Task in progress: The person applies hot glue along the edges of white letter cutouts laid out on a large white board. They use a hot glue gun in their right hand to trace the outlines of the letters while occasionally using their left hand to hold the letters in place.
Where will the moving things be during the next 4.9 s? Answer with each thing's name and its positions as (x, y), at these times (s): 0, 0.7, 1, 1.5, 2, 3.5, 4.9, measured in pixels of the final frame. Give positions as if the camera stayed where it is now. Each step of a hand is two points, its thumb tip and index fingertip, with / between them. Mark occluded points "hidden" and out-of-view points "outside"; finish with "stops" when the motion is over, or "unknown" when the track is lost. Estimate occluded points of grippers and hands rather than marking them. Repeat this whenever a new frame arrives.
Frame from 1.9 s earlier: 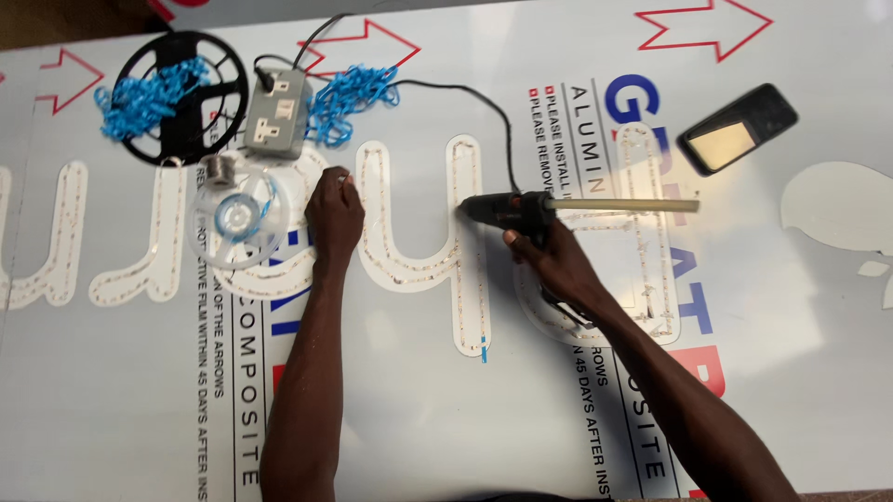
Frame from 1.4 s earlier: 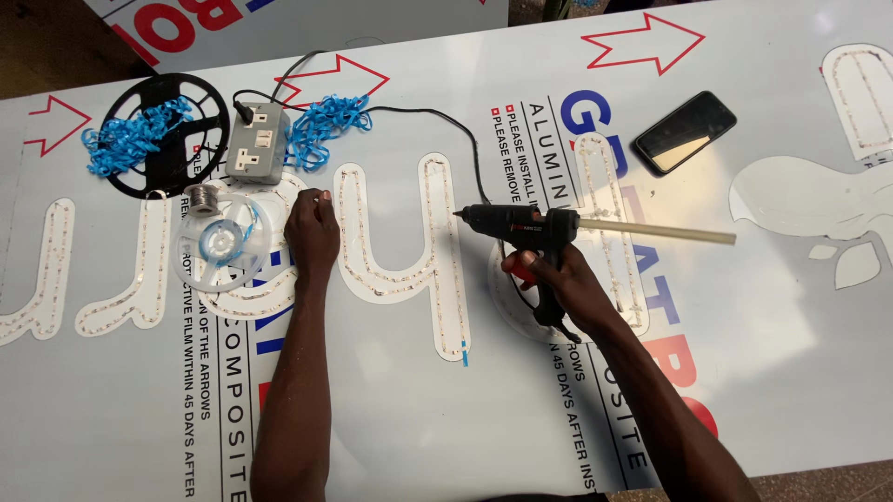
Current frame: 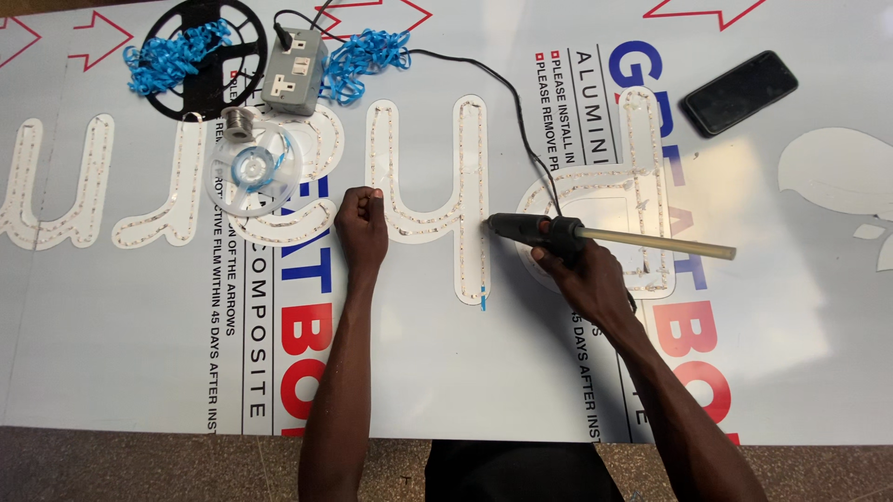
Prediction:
black hot glue gun: (544, 234) (512, 227) (516, 228) (531, 239) (541, 276) (555, 270) (556, 250)
left hand: (374, 193)/(379, 198) (374, 193)/(379, 198) (375, 192)/(380, 198) (377, 192)/(382, 198) (378, 193)/(383, 199) (460, 270)/(459, 273) (482, 304)/(477, 301)
right hand: (535, 251)/(555, 259) (501, 243)/(524, 252) (506, 246)/(526, 245) (523, 267)/(535, 255) (536, 291)/(539, 279) (547, 288)/(553, 273) (545, 278)/(570, 248)

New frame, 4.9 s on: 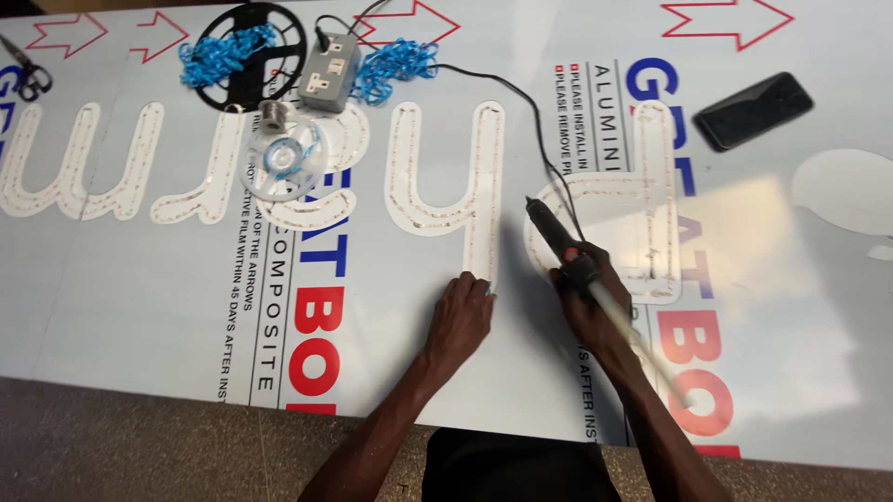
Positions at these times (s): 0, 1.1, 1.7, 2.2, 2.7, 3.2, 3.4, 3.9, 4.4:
black hot glue gun: (564, 247) (566, 270) (561, 244) (545, 242) (550, 240) (545, 247) (549, 254) (540, 260) (520, 250)
left hand: (488, 297)/(484, 294) (478, 280)/(482, 281) (483, 285)/(490, 282) (484, 288)/(486, 277) (481, 293)/(492, 287) (478, 297)/(490, 289) (477, 297)/(490, 287) (476, 288)/(483, 283) (478, 282)/(484, 282)
right hand: (552, 274)/(577, 246) (552, 293)/(556, 257) (551, 279)/(560, 255) (535, 278)/(544, 254) (534, 278)/(544, 261) (539, 289)/(543, 269) (546, 290)/(548, 268) (537, 286)/(551, 254) (539, 297)/(540, 235)

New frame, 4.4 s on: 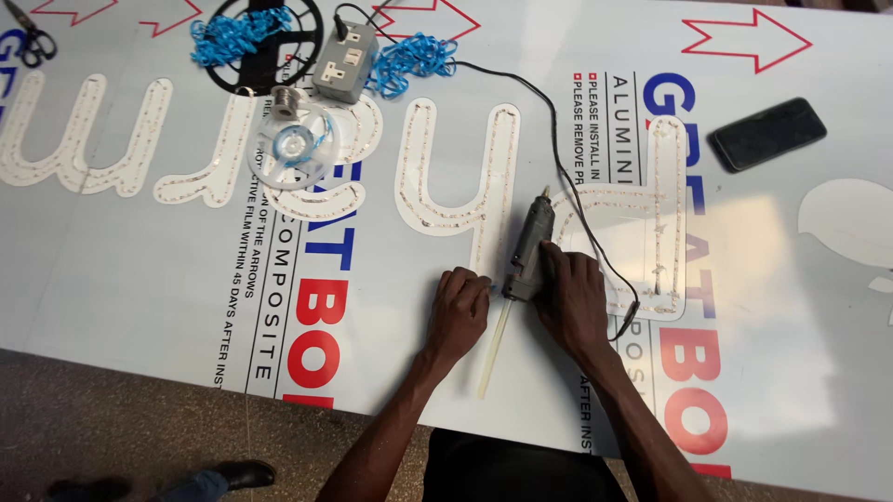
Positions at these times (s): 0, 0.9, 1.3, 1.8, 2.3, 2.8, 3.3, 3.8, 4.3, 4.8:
black hot glue gun: (530, 258) (703, 312) (703, 312) (703, 312) (703, 312) (703, 312) (703, 312) (546, 261) (640, 262) (640, 262)
black-handled scissors: (29, 32) (29, 32) (29, 32) (328, 137) (555, 159) (620, 176) (678, 172) (870, 132) (836, 146) (722, 162)
left hand: (484, 286)/(490, 287) (354, 264)/(360, 256) (358, 214)/(353, 208) (373, 172)/(342, 168) (452, 254)/(461, 239) (448, 260)/(470, 256) (496, 261)/(506, 259) (546, 288)/(541, 288) (563, 298)/(566, 293) (499, 300)/(500, 304)
right hand: (542, 304)/(548, 242) (376, 254)/(360, 229) (363, 216)/(348, 190) (421, 243)/(417, 220) (475, 229)/(460, 244) (475, 247)/(464, 241) (533, 280)/(510, 265) (571, 272)/(565, 250) (640, 288)/(626, 271) (582, 305)/(565, 305)

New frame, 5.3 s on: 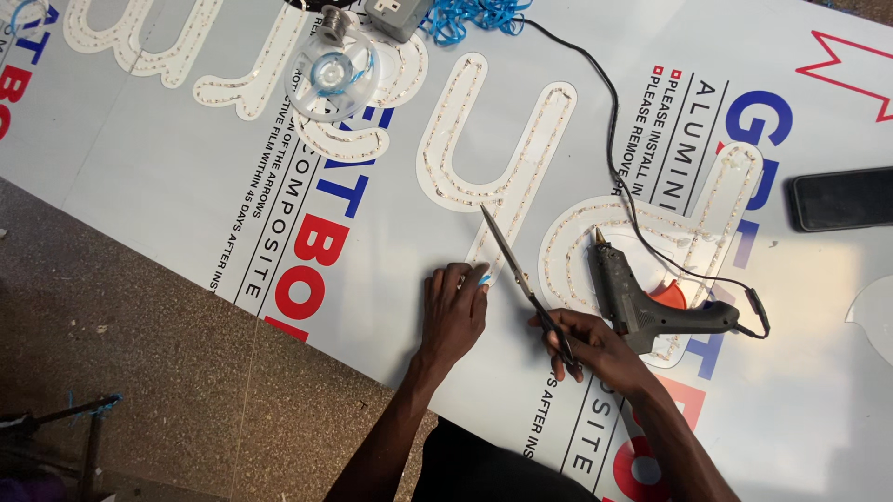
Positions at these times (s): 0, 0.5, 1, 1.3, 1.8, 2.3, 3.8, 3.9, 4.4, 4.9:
black-handled scissors: (527, 287) (544, 309) (560, 318) (568, 324) (562, 304) (559, 297) (554, 302) (554, 300) (545, 271) (552, 238)
small blue-backed piece of LED strip: (484, 279) (486, 276) (488, 273) (489, 271) (490, 270) (489, 272) (482, 277) (482, 276) (474, 266) (504, 148)
left hand: (484, 285)/(486, 272) (480, 273)/(482, 276) (479, 273)/(483, 275) (480, 271)/(483, 270) (483, 280)/(484, 276) (481, 281)/(480, 277) (473, 288)/(476, 279) (471, 286)/(474, 280) (469, 273)/(469, 269) (491, 144)/(505, 121)
right hand: (549, 333)/(533, 332) (582, 345)/(573, 366) (615, 348)/(592, 368) (619, 348)/(600, 371) (611, 327)/(600, 351) (604, 328)/(609, 353) (604, 335)/(601, 357) (605, 335)/(599, 354) (586, 321)/(571, 326) (572, 291)/(557, 287)

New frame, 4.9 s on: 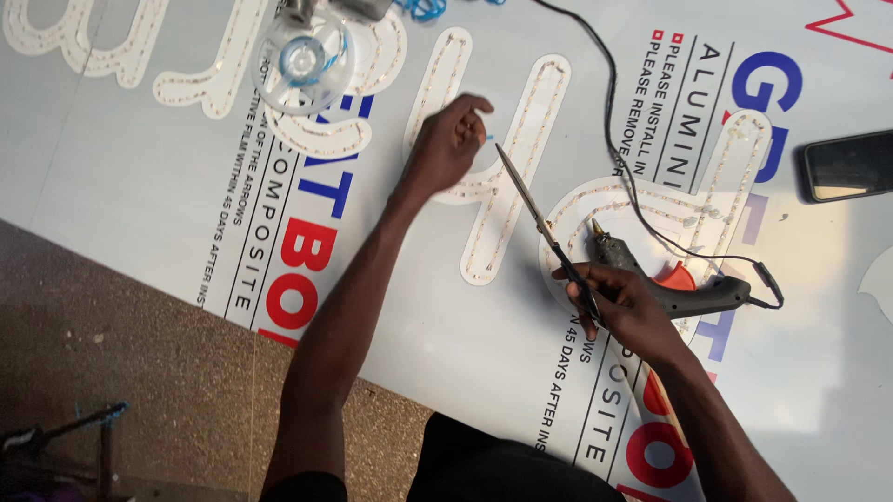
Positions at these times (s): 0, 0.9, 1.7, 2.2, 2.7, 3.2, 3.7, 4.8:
black hot glue gun: (636, 282) (636, 282) (636, 282) (624, 283) (621, 280) (575, 281) (559, 295) (552, 301)
black-handled scissors: (548, 236) (667, 68) (652, 70) (657, 80) stops
small blue-backed piece of LED strip: (490, 138) hidden (508, 85) (504, 79) stops
left hand: (476, 134)/(490, 108) (505, 85)/(493, 73) (496, 83)/(493, 84) (467, 190)/(459, 197) (479, 277)/(486, 268) (475, 294)/(484, 279) (441, 256)/(442, 247) (444, 237)/(445, 232)
right hand: (572, 287)/(556, 282) (661, 124)/(679, 107) (650, 142)/(655, 136) (686, 332)/(646, 266) (654, 321)/(642, 257) (587, 314)/(567, 287) (563, 315)/(561, 328) (568, 327)/(566, 345)

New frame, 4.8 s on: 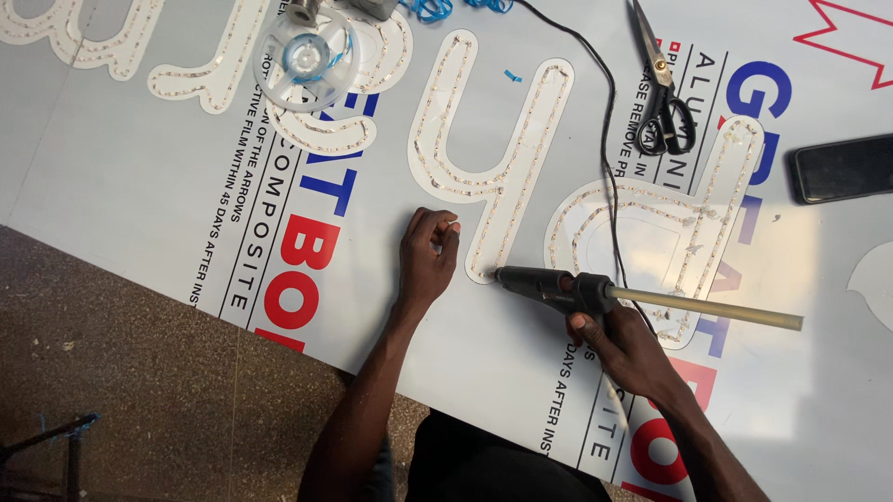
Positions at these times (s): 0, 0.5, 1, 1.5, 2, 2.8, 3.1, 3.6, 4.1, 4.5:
black hot glue gun: (564, 290) (561, 290) (553, 280) (565, 260) (584, 272) (557, 264) (548, 255) (545, 253) (552, 249) (561, 257)
left hand: (453, 227)/(455, 222) (452, 226)/(456, 221) (455, 223)/(457, 221) (460, 226)/(461, 224) (464, 187)/(465, 185) (459, 190)/(461, 190) (451, 175)/(426, 204) (304, 118)/(363, 178) (414, 182)/(409, 186) (426, 181)/(423, 180)
right hand: (580, 315)/(577, 334) (576, 318)/(577, 334) (550, 318)/(554, 304) (547, 309)/(587, 255) (568, 311)/(588, 267) (532, 290)/(539, 297) (537, 286)/(550, 279) (522, 287)/(531, 287) (534, 282)/(534, 281) (538, 276)/(540, 276)

